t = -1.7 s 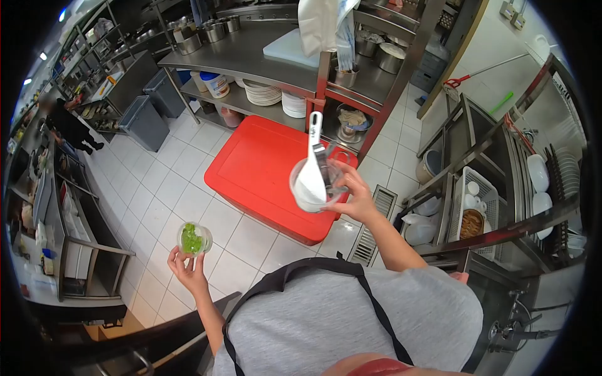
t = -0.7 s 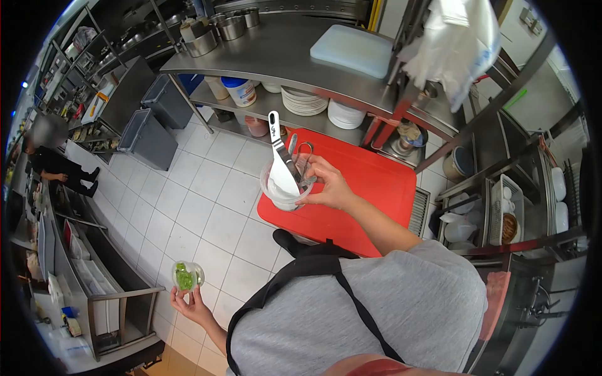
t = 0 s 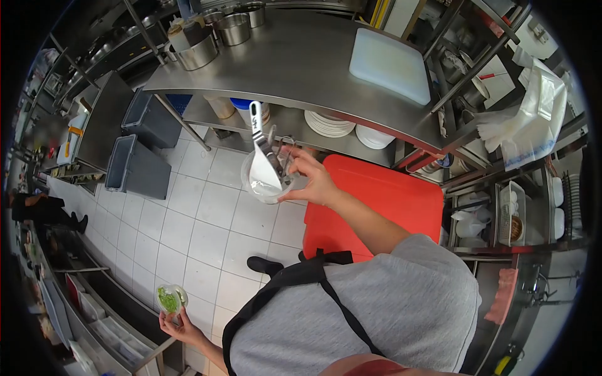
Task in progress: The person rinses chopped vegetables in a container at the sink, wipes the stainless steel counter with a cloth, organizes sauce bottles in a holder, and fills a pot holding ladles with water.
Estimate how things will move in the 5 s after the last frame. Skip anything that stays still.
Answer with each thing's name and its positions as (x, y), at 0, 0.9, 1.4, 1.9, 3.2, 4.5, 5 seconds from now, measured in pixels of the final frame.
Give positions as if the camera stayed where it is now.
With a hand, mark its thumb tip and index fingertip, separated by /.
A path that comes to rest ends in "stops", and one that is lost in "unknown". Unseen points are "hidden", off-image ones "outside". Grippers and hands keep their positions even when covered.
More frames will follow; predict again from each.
small clear cup of chopped greens: (171, 299) (92, 229) (71, 235) (54, 247) (31, 242) (31, 258) (34, 264)
clear tub with white paddle and metal utensils: (268, 176) (122, 148) (77, 193) (56, 211) (34, 216) (34, 266) (40, 283)
left hand: (180, 309)/(173, 313) (99, 235)/(92, 239) (77, 239)/(73, 243) (58, 250)/(55, 252) (33, 242)/(32, 245) (32, 255)/(31, 257) (34, 261)/(33, 263)
right hand: (282, 201)/(291, 179) (129, 159)/(130, 141) (83, 195)/(79, 182) (60, 214)/(56, 205) (36, 215)/(34, 211) (33, 263)/(32, 262) (39, 279)/(38, 279)

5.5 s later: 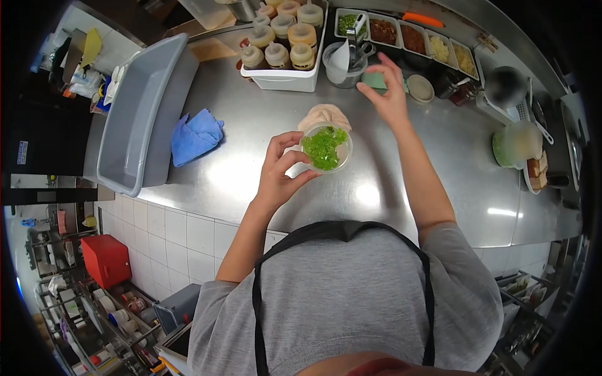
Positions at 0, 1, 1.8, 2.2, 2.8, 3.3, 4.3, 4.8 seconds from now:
small clear cup of chopped greens: (325, 148) (360, 191) (361, 194) (361, 193) (361, 195) (360, 193) (430, 79) (427, 79)
left hand: (318, 171)/(308, 159) (349, 211)/(346, 198) (367, 188)/(366, 182) (365, 188)/(363, 183) (366, 190)/(365, 186) (362, 193)/(363, 180) (440, 100)/(436, 60) (439, 101)/(426, 60)
right hand: (358, 88)/(368, 74) (377, 185)/(375, 181) (381, 177)/(378, 182) (391, 171)/(390, 171) (378, 185)/(382, 177) (403, 167)/(410, 165) (436, 180)/(441, 179) (436, 181)/(442, 179)

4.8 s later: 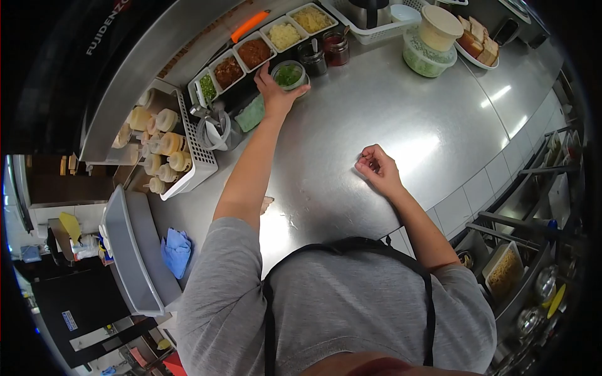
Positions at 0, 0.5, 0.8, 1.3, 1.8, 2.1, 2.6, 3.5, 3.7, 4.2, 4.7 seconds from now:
beige cloth: (266, 203) (248, 193) (303, 192) (397, 245) (448, 275) (452, 290) (454, 312) (417, 280) (415, 278) (412, 290) (371, 240)
left hand: (308, 87)/(266, 65) (257, 211)/(247, 197) (305, 213)/(308, 203) (382, 260)/(403, 258) (451, 285)/(450, 279) (453, 306)/(453, 297) (464, 307)/(470, 301) (403, 297)/(404, 264) (388, 301)/(405, 285) (406, 293)/(403, 288) (298, 313)/(286, 298)
right hand: (356, 166)/(363, 156) (395, 135)/(368, 143) (401, 171)/(378, 169) (394, 285)/(397, 267) (459, 312)/(463, 308) (470, 305)/(472, 298) (464, 317)/(473, 306) (440, 294)/(454, 269) (437, 296)/(437, 287) (434, 301)/(434, 299) (368, 284)/(371, 255)

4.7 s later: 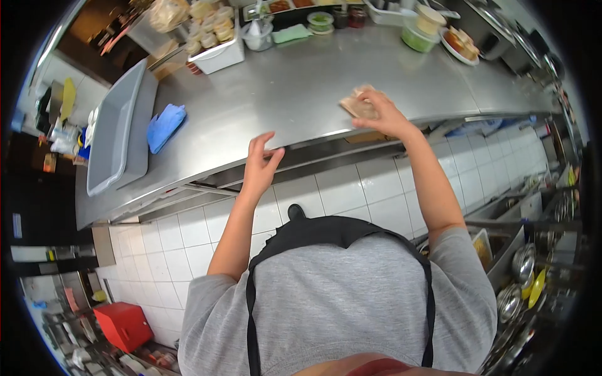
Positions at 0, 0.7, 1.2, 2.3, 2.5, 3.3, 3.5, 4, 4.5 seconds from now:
beige cloth: (361, 103) (238, 115) (197, 148) (386, 91) (509, 139) (471, 70) (487, 73) (489, 63) (531, 95)
blue cloth: (166, 127) (168, 120) (170, 127) (212, 129) (277, 106) (404, 69) (421, 71) (429, 71) (429, 71)
left hand: (282, 149)/(275, 132) (162, 123)/(153, 118) (171, 116)/(166, 115) (220, 120)/(207, 122) (293, 105)/(278, 98) (412, 76)/(414, 66) (428, 76)/(430, 67) (439, 76)/(435, 65) (437, 74)/(432, 63)
right hand: (357, 130)/(361, 108) (243, 108)/(231, 101) (202, 148)/(200, 148) (393, 97)/(387, 97) (505, 138)/(505, 133) (464, 74)/(462, 67) (480, 75)/(476, 68) (481, 62)/(478, 59) (532, 94)/(529, 92)

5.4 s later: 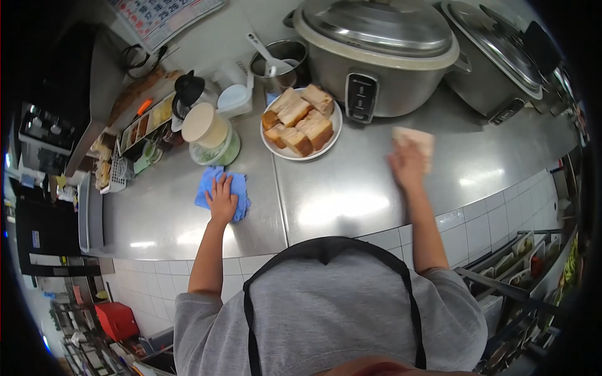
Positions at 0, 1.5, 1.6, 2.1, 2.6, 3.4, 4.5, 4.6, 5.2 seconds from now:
beige cloth: (414, 149) (336, 153) stops
steel pot with two white ladles: (280, 68) (281, 64) (277, 56) (267, 63) (226, 200) (192, 247) (164, 237) (158, 229) (158, 229)
left hand: (233, 195)/(229, 177) (242, 196)/(237, 185) (241, 195)/(238, 185) (242, 194)/(238, 185) (172, 229)/(194, 211) (175, 278)/(179, 265) (149, 261)/(151, 256) (139, 258)/(137, 255) unknown
right hand: (394, 156)/(402, 138) (278, 76)/(281, 69) (273, 72)/(276, 65) (263, 77)/(269, 67) (256, 229)/(251, 222) (284, 85)/(280, 71) (131, 123)/(127, 115) (100, 174)/(94, 167) unknown

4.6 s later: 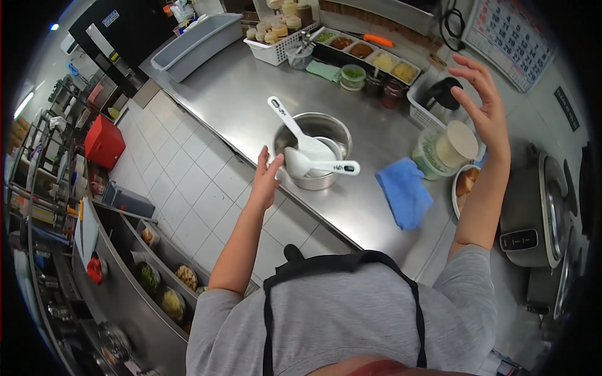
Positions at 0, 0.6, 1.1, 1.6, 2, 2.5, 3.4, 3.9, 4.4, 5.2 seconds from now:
dark red sauce squeeze bottle: hidden hidden hidden hidden hidden (303, 10) (223, 8) (494, 97) (504, 139) (489, 116)

